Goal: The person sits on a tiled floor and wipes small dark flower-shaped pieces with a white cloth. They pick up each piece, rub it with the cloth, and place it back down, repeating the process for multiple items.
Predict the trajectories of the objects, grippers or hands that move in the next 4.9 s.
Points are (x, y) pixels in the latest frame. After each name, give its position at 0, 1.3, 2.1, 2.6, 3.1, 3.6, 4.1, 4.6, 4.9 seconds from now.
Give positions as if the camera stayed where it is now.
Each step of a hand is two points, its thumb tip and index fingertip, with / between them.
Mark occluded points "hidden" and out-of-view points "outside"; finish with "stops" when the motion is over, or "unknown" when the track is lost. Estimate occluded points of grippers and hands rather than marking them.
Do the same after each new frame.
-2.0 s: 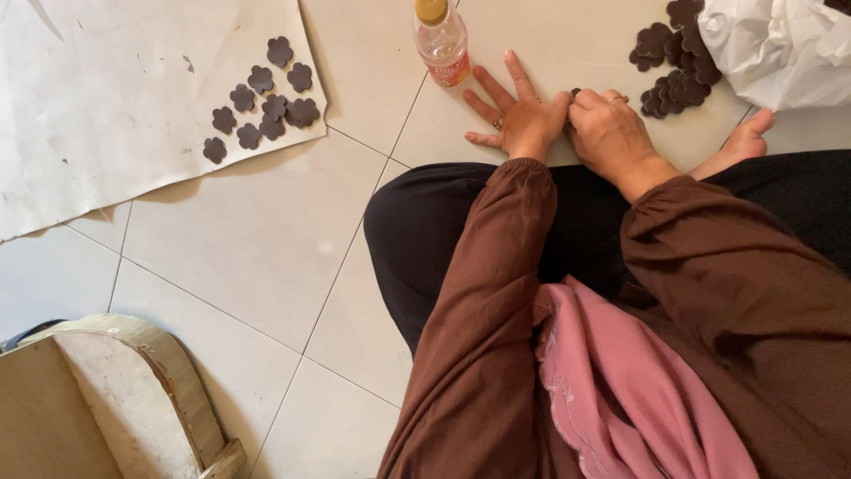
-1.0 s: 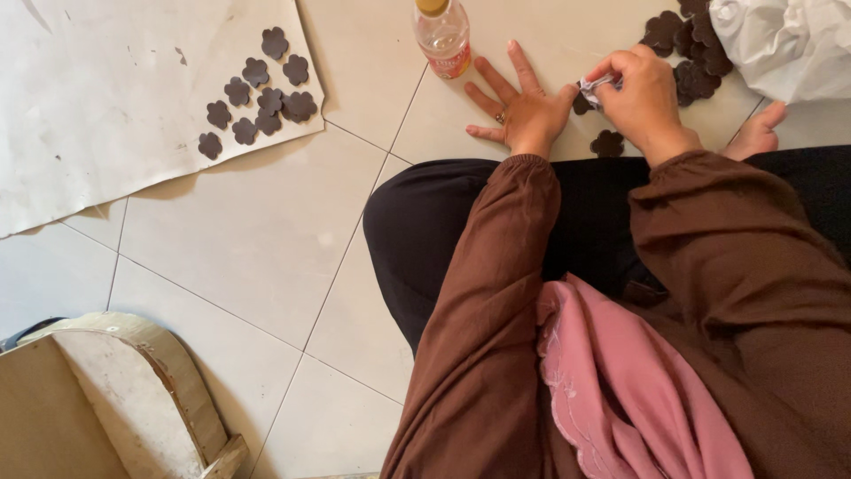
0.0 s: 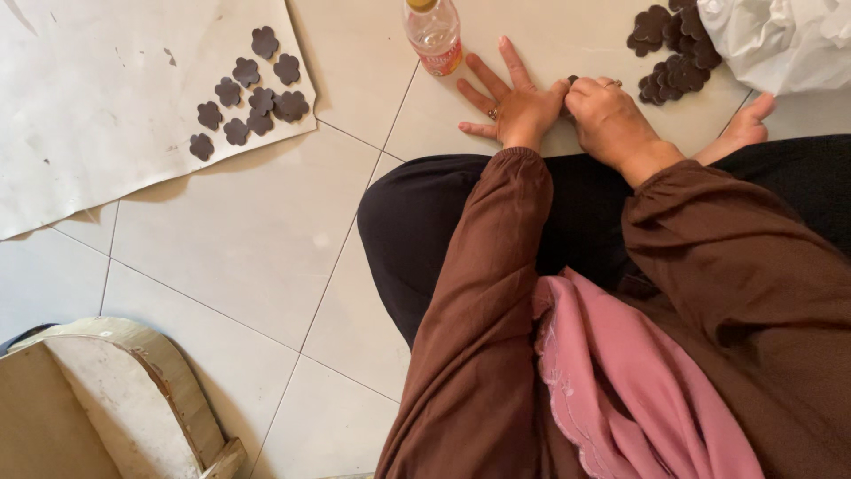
white cloth: hidden hidden (592, 101) (587, 96) (591, 79) (573, 89) (633, 22) outside outside
dark flower-shaped piece: (573, 82) (579, 87) (577, 92) (577, 95) (578, 96) (575, 102) (570, 91) (542, 91) (539, 89)
left hand: (570, 79)/(499, 35) (569, 81)/(500, 38) (569, 82)/(502, 37) (570, 85)/(502, 41) (570, 86)/(500, 42) (571, 89)/(503, 44) (563, 83)/(505, 44) (532, 78)/(522, 65) (549, 104)/(526, 83)
right hand: (575, 111)/(569, 106) (572, 118)/(576, 116) (592, 101)/(600, 100) (598, 91)/(607, 95) (597, 75)/(604, 78) (588, 77)/(590, 79) (632, 18)/(637, 9) outside outside

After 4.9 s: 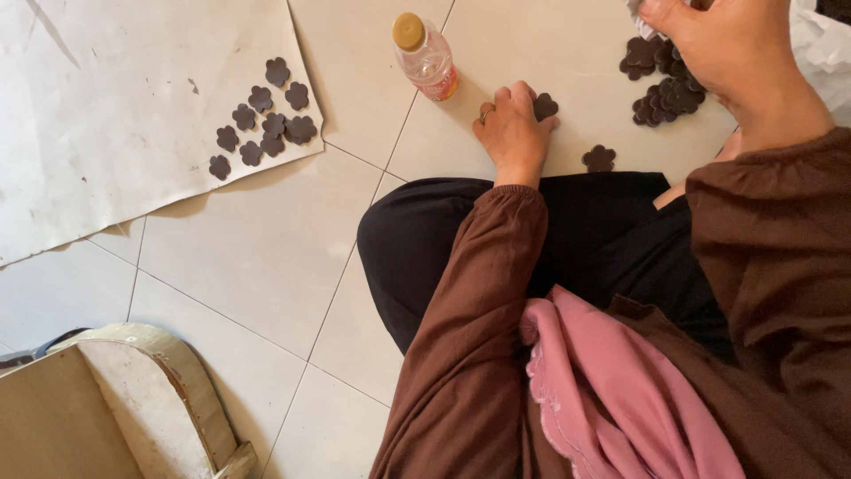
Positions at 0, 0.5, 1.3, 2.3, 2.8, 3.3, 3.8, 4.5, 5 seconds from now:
white cloth: (641, 19) (619, 23) (562, 98) (566, 90) (584, 73) (570, 100) hidden hidden hidden
dark flower-shaped piece: (544, 106) (569, 104) (563, 115) (567, 111) (572, 109) (567, 115) (569, 104) stops
left hand: (554, 120)/(531, 101) (555, 102)/(552, 101) (558, 114)/(544, 119) (565, 111)/(553, 116) (565, 112)/(553, 117) (564, 113)/(554, 116) (566, 105)/(553, 108) (564, 90)/(550, 91) (563, 94)/(561, 74)
right hand: (651, 8)/(655, 10) (629, 22)/(635, 14) (566, 95)/(570, 93) (578, 82)/(583, 84) (588, 74)/(591, 75) (584, 87)/(589, 88) (668, 224)/(665, 209) (753, 341)/(758, 377) (728, 323)/(753, 342)

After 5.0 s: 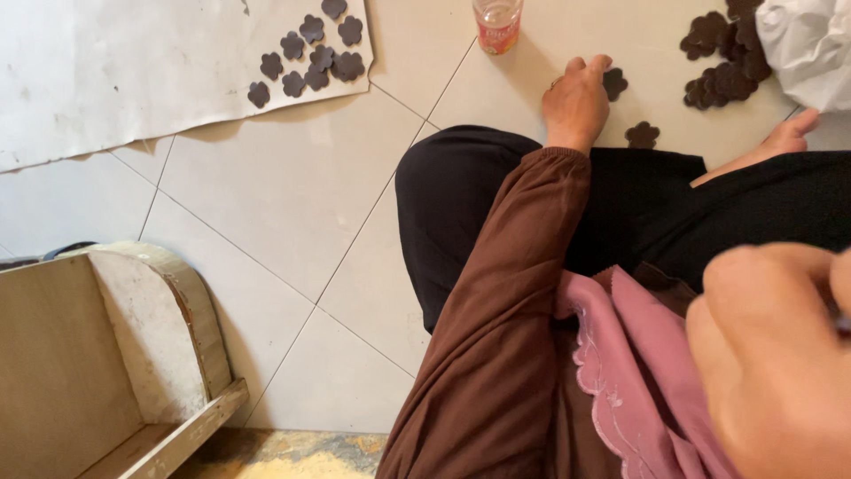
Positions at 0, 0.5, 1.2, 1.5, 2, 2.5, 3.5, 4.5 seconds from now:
white cloth: hidden (677, 39) outside (666, 8) outside (642, 10) (655, 15) (660, 2)
dark flower-shaped piece: (613, 84) (627, 63) (698, 15) (688, 6) outside outside (644, 9) hidden
left hand: (606, 78)/(607, 58) (623, 65)/(614, 59) (674, 38)/(682, 0) (649, 4)/outside outside (636, 27)/outside (639, 39)/outside (645, 43)/(660, 8)
right hand: (756, 294)/(779, 312) (683, 36)/(687, 26) outside outside outside outside outside/(661, 3) outside

